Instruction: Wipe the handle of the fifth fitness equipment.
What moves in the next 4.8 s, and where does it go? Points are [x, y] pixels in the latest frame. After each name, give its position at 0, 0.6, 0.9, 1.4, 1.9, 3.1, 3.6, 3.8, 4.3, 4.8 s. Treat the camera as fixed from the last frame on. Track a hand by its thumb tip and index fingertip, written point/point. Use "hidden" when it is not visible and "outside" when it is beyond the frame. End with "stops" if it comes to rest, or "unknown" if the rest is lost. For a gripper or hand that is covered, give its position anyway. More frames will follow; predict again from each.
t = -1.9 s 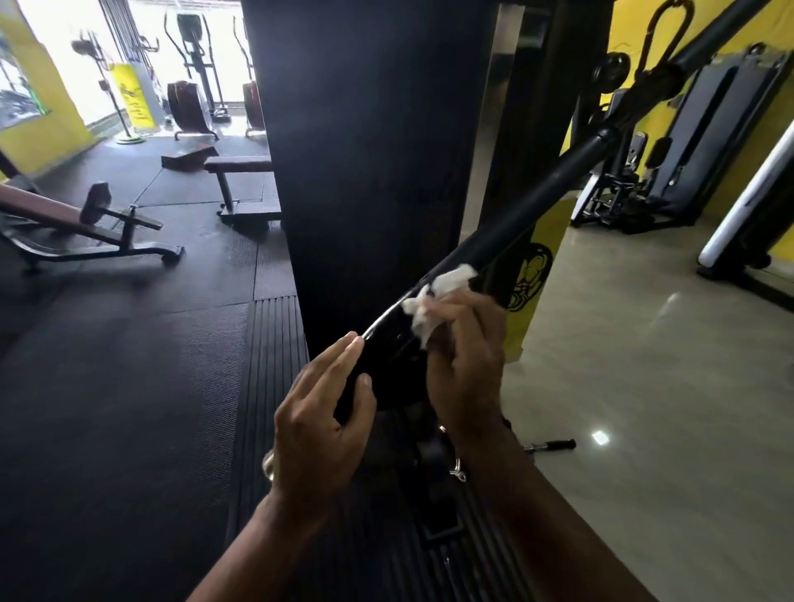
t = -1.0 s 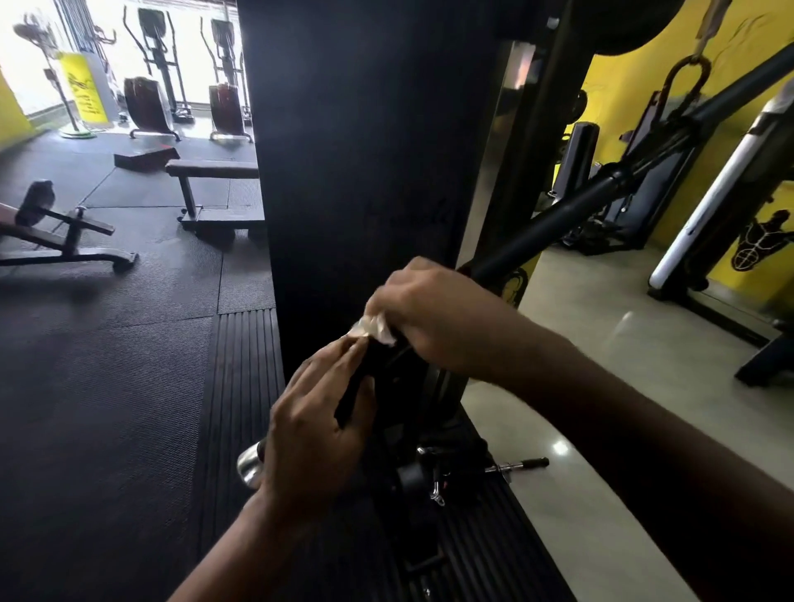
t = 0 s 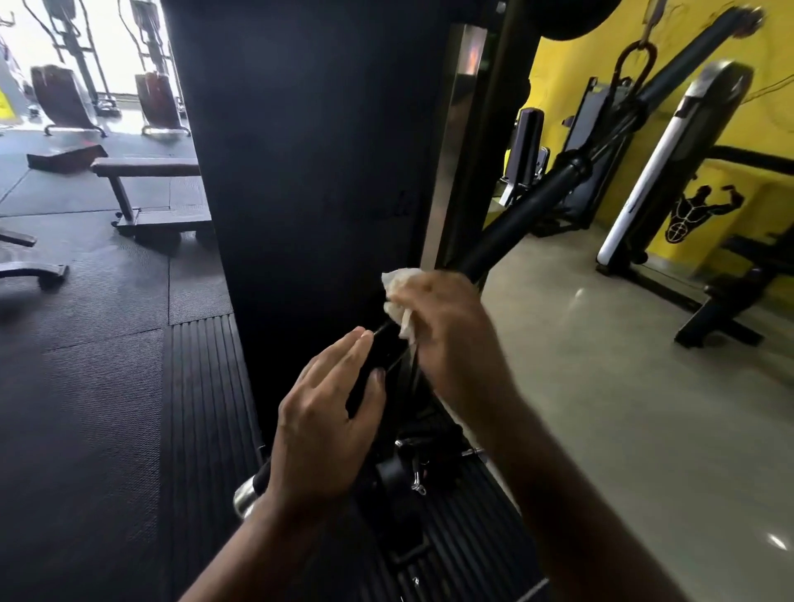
crumpled white wipe: [401, 295] [444, 343] [432, 345] [471, 303] [401, 292] [454, 222] [470, 260] [456, 275] [457, 262] [459, 222]
black lat pulldown bar: [603, 139] [606, 138] [614, 136] [617, 134] [610, 131] [586, 129] [585, 128] [593, 128] [621, 130] [605, 119]
left hand: [378, 373]/[370, 330] [385, 372]/[381, 334] [382, 374]/[378, 334] [376, 364]/[371, 327] [369, 354]/[368, 321] [384, 331]/[384, 297] [378, 318]/[384, 282] [391, 306]/[390, 271] [409, 277]/[406, 247] [402, 267]/[400, 246]
right hand: [396, 319]/[384, 302] [423, 338]/[431, 326] [433, 337]/[425, 326] [454, 305]/[457, 295] [420, 302]/[417, 296] [452, 224]/[443, 225] [462, 272]/[464, 259] [446, 277]/[443, 266] [460, 253]/[456, 244] [455, 235]/[453, 223]

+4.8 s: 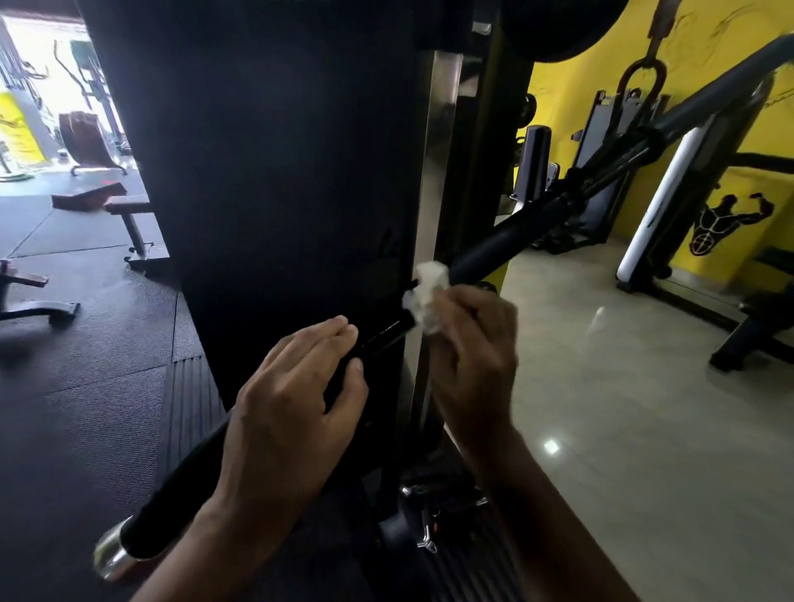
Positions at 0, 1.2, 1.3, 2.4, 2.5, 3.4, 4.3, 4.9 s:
crumpled white wipe: [427, 295] [407, 252] [428, 251] [465, 284] [485, 271] [462, 229] [429, 239] [441, 239]
black lat pulldown bar: [609, 166] [571, 165] [571, 164] [571, 162] [574, 162] [580, 163] stops
left hand: [351, 361]/[349, 332] [362, 324]/[367, 294] [367, 320]/[372, 291] [359, 301]/[365, 278] [359, 301]/[365, 278] [366, 300]/[365, 273] [399, 273]/[401, 249] [406, 276]/[416, 254]
right hand: [421, 314]/[419, 297] [429, 249]/[410, 249] [438, 243]/[422, 241] [461, 277]/[452, 262] [466, 273]/[459, 259] [447, 257]/[453, 245] [430, 217]/[424, 228] [443, 221]/[429, 228]

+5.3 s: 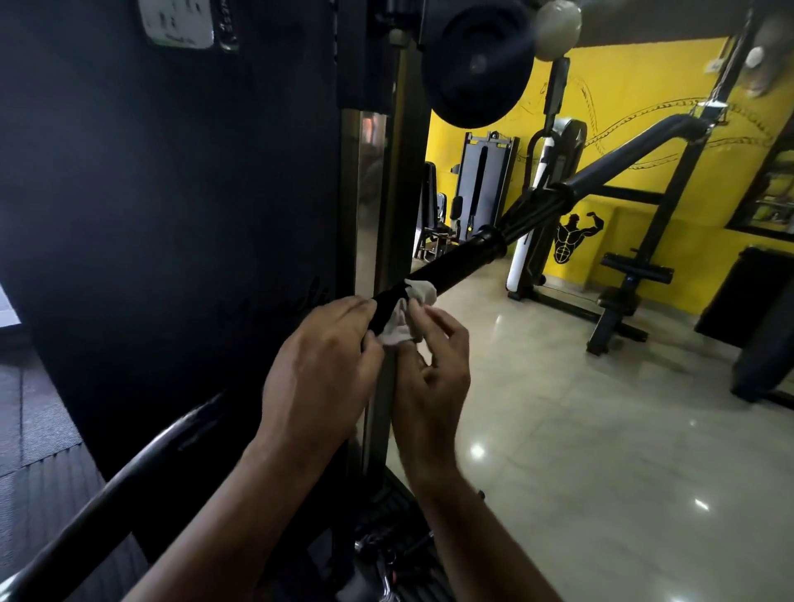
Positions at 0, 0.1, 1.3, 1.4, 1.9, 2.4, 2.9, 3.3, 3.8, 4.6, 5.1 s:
crumpled white wipe: [407, 312] [415, 313] [441, 311] [442, 289] [447, 256] [424, 247] [398, 250] [421, 245] [466, 225] [486, 274] [438, 301]
black lat pulldown bar: [527, 218] [529, 219] [538, 224] [540, 223] [533, 219] [535, 216] [534, 220] [534, 222] [546, 217] [538, 221] [538, 224]
left hand: [369, 336]/[368, 303] [369, 336]/[368, 302] [367, 328]/[357, 301] [369, 330]/[358, 301] [367, 330]/[356, 301] [385, 311]/[379, 293] [391, 301]/[390, 284] [396, 298]/[388, 286] [398, 292]/[395, 271] [393, 305]/[389, 278] [383, 307]/[380, 281]
right hand: [412, 329]/[416, 296] [401, 333]/[411, 307] [424, 307]/[434, 293] [434, 299]/[443, 282] [442, 271]/[444, 249] [432, 256]/[424, 239] [407, 247]/[412, 258] [432, 235]/[433, 242] [481, 241]/[478, 234] [475, 263]/[470, 252] [426, 290]/[421, 276]

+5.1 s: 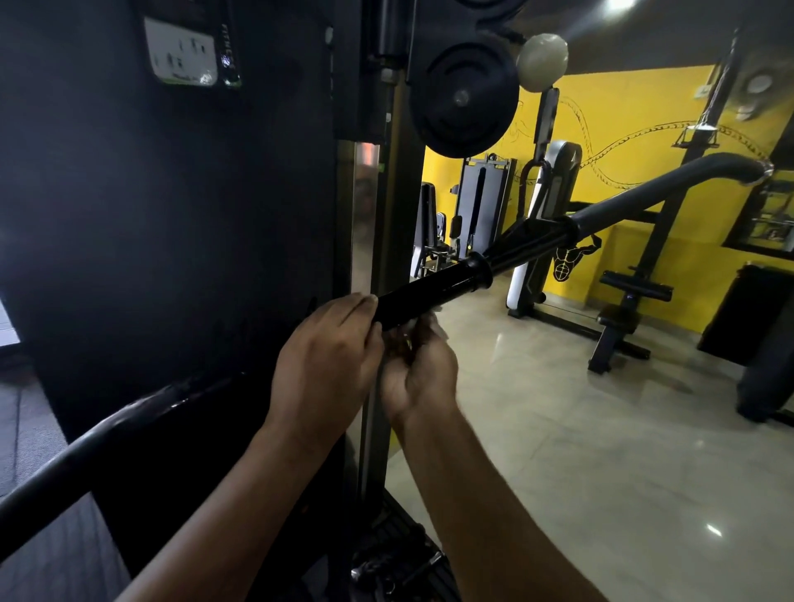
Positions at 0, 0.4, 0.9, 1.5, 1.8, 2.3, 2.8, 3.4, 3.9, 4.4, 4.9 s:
crumpled white wipe: [431, 323] [441, 294] [398, 288] [594, 275] [632, 278] [565, 247] [558, 257] [547, 252] [522, 230] [502, 246] [509, 281]
black lat pulldown bar: [524, 249] [526, 251] [521, 248] [522, 250] [538, 253] [506, 250] [504, 250] [509, 254] [500, 259] [492, 269] [495, 269]
left hand: [375, 330]/[371, 303] [372, 331]/[369, 306] [377, 336]/[379, 315] [488, 341]/[488, 315] [578, 284]/[574, 259] [552, 269]/[546, 236] [542, 272]/[535, 248] [535, 270]/[528, 246] [527, 269]/[517, 245] [518, 273]/[509, 247] [522, 272]/[510, 247]
right hand: [418, 311]/[414, 298] [422, 296]/[426, 290] [417, 290]/[408, 287] [600, 293]/[604, 249] [646, 291]/[639, 260] [578, 261]/[573, 228] [562, 276]/[557, 258] [542, 273]/[541, 250] [531, 257]/[519, 246] [506, 239]/[490, 245] [500, 285]/[493, 273]

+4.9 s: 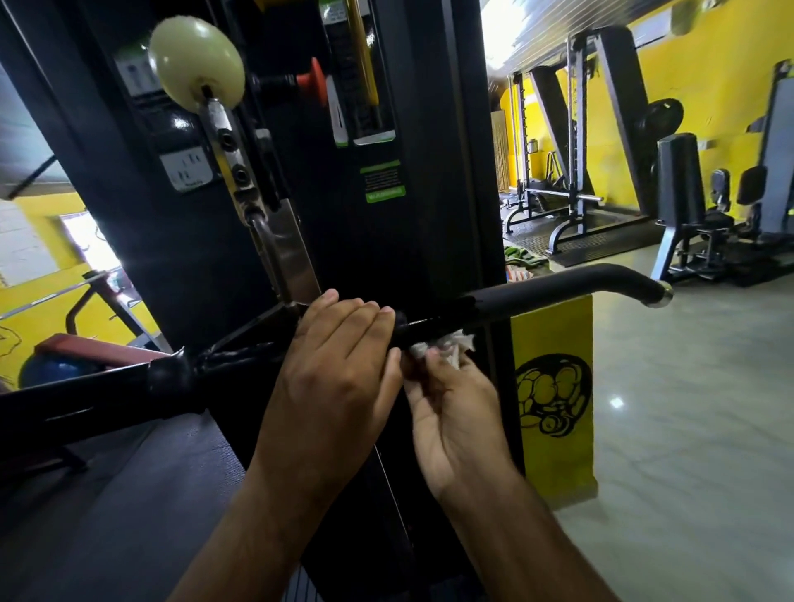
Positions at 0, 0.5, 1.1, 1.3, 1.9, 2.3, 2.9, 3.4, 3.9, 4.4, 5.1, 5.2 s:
crumpled white wipe: [444, 349] [435, 362] [419, 310] [429, 315] [485, 332] [483, 351] [506, 338] [539, 301] [518, 297] [498, 317] [497, 312] [520, 319]
left hand: [388, 351]/[378, 312] [385, 352]/[376, 307] [381, 350]/[376, 307] [382, 352]/[374, 310] [437, 342]/[424, 305] [434, 342]/[428, 305] [442, 350]/[434, 304] [442, 354]/[442, 312] [459, 351]/[450, 318] [455, 357]/[449, 327] [488, 357]/[474, 324] [491, 356]/[478, 323]
right hand: [418, 356]/[412, 337] [405, 355]/[390, 340] [409, 321]/[408, 295] [443, 307]/[430, 276] [479, 356]/[483, 330] [468, 348]/[474, 328] [485, 361]/[482, 341] [544, 318]/[538, 291] [532, 310]/[503, 291] [487, 321]/[480, 338] [529, 329]/[510, 302] [544, 355]/[535, 330]

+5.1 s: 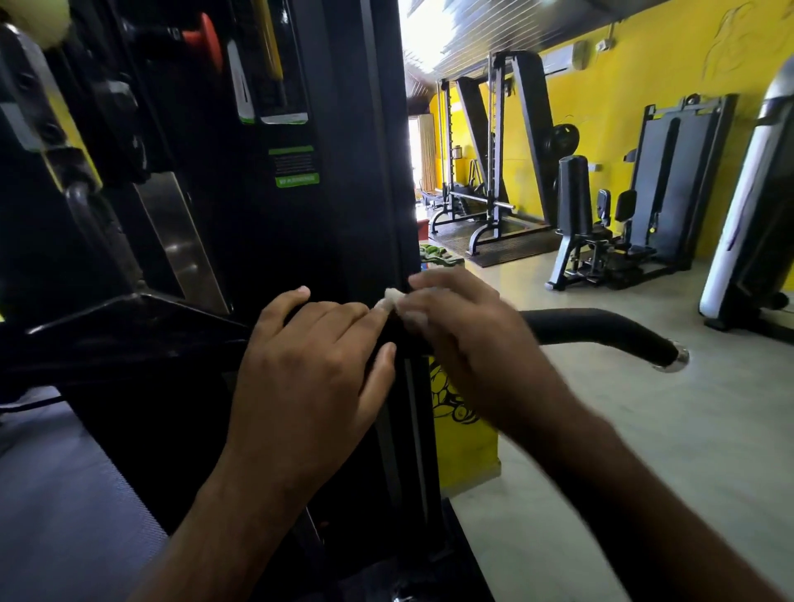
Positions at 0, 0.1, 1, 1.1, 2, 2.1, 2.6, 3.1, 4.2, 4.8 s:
crumpled white wipe: [393, 303] [415, 311] [442, 371] [460, 373] [485, 319] [473, 331] [442, 342] [452, 333] [498, 380] [498, 334]
left hand: [382, 347]/[371, 315] [384, 346]/[374, 313] [383, 350]/[378, 311] [385, 349]/[382, 309] [383, 357]/[373, 323] [378, 361]/[368, 328] [381, 372]/[372, 341] [416, 369]/[400, 334] [413, 365]/[408, 325] [418, 362]/[411, 327]
right hand: [422, 320]/[406, 294] [436, 345]/[428, 321] [420, 371]/[428, 341] [444, 373]/[452, 361] [489, 342]/[477, 322] [481, 328]/[468, 310] [444, 333]/[433, 349] [478, 328]/[466, 323] [475, 373]/[479, 360] [521, 348]/[521, 338]

